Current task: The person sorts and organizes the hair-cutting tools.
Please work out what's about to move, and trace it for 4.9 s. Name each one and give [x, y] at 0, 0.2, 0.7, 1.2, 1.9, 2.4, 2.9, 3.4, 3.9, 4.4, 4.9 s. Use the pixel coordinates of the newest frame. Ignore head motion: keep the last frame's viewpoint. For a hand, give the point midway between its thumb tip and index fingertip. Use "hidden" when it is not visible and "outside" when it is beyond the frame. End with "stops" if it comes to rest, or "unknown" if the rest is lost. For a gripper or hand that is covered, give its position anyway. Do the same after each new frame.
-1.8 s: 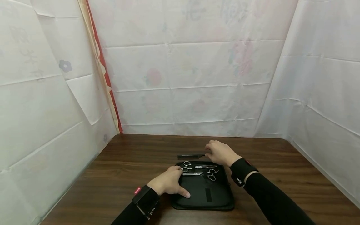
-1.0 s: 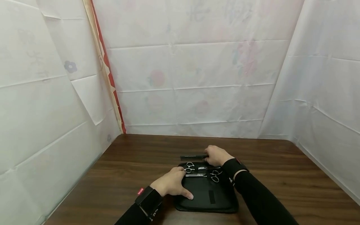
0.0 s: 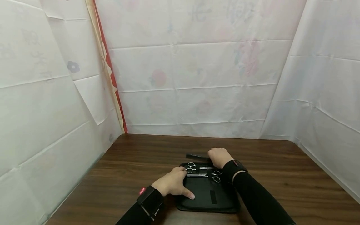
black tail comb: [204, 158] [204, 158] [206, 157] [207, 158] [209, 161] [210, 162] [208, 162] [205, 164] [204, 166] [201, 168] [198, 172]
left hand: [186, 186] [186, 186] [186, 186] [186, 186] [185, 185] [186, 186] [185, 186] [185, 184] [181, 174] [185, 165] [194, 169]
right hand: [208, 160] [209, 161] [210, 160] [210, 160] [211, 163] [213, 163] [210, 165] [210, 167] [210, 167] [207, 170] [202, 173]

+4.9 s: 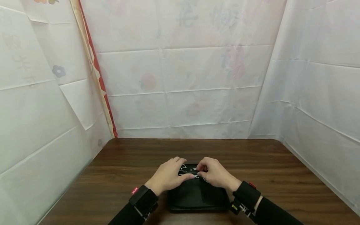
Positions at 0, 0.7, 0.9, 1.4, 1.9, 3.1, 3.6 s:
black tail comb: [188, 173] [188, 173] [187, 173] [187, 173] [186, 174] [181, 175] hidden
left hand: [185, 170] [184, 175] [184, 175] [180, 176] [176, 176] [171, 177] unknown
right hand: [193, 174] [192, 175] [192, 176] [197, 174] [203, 176] [202, 186] unknown

